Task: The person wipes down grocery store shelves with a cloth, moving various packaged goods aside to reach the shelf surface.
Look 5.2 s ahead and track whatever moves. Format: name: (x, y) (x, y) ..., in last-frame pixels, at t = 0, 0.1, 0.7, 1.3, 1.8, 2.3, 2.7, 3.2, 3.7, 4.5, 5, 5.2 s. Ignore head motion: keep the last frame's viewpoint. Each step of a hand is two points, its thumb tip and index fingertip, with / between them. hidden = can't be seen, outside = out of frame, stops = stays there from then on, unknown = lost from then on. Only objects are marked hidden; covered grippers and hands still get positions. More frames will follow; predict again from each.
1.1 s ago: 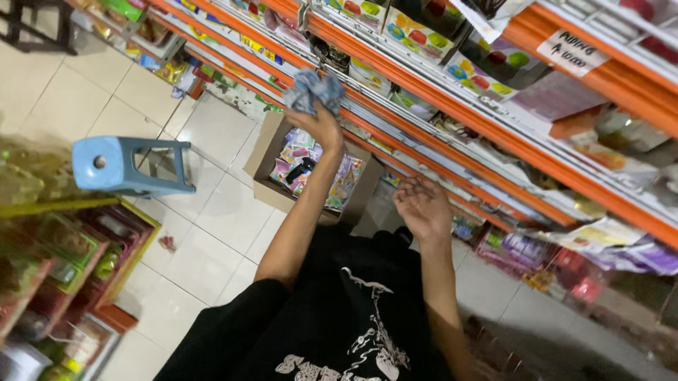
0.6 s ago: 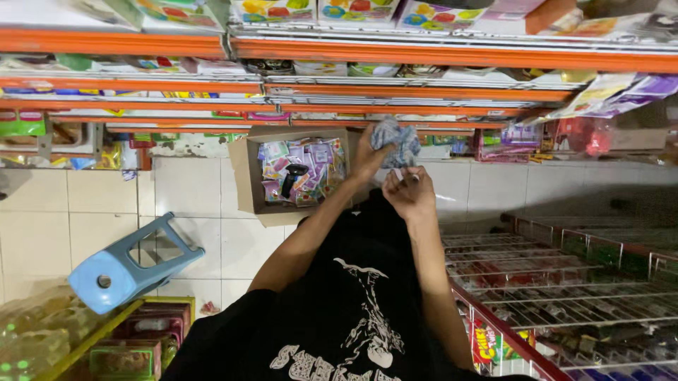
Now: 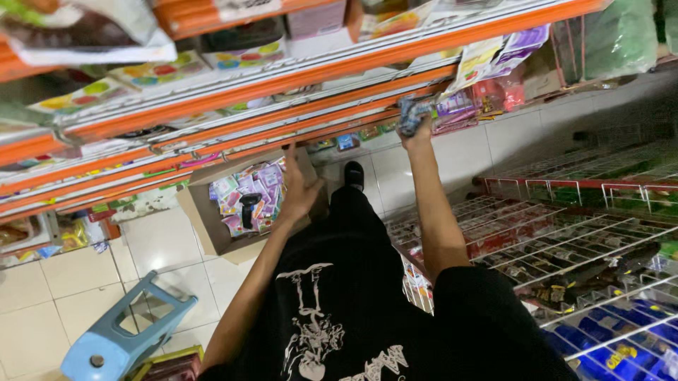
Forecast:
blue-grey cleaning cloth: (412, 114) (423, 102) (415, 103) (339, 139) (276, 151) (349, 122) (303, 146) (297, 145) (412, 128) (388, 130) (259, 162) (252, 190)
left hand: (323, 179)/(293, 143) (318, 176)/(285, 145) (314, 166)/(291, 148) (276, 165)/(264, 135) (280, 175)/(271, 139) (288, 176)/(268, 135) (285, 174)/(265, 136) (286, 182)/(259, 140) (281, 168)/(253, 139) (273, 154)/(253, 134) (266, 179)/(242, 155) (260, 196)/(256, 192)
right hand: (423, 106)/(410, 104) (437, 91)/(432, 94) (404, 94)/(431, 92) (341, 139)/(336, 132) (271, 144)/(265, 142) (313, 125)/(307, 126) (306, 135)/(298, 134) (292, 133)/(279, 143) (412, 121)/(401, 121) (384, 121)/(375, 119) (262, 165)/(258, 166) (260, 186)/(258, 182)

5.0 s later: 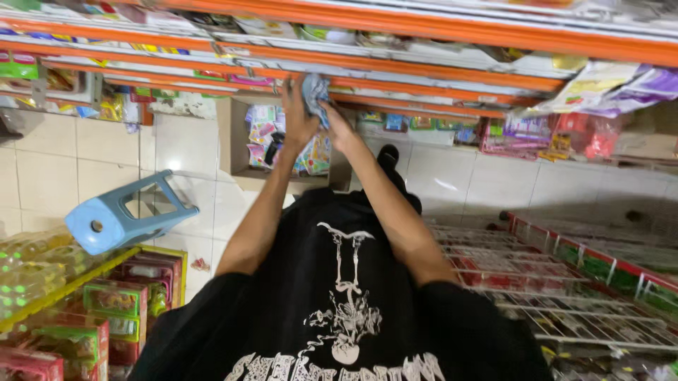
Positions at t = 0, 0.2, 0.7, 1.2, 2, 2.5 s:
blue-grey cleaning cloth: (315, 95) (299, 123) (266, 82) (315, 89) (368, 85) (366, 77)
left hand: (317, 115)/(300, 82) (304, 132)/(300, 127) (269, 76)/(250, 83) (321, 85)/(302, 73) (380, 70)/(349, 88) (375, 76)/(347, 76)
right hand: (318, 99)/(312, 99) (309, 120)/(307, 116) (351, 143)/(349, 139) (425, 115)/(417, 114) (484, 116)/(471, 116) (494, 107)/(481, 106)

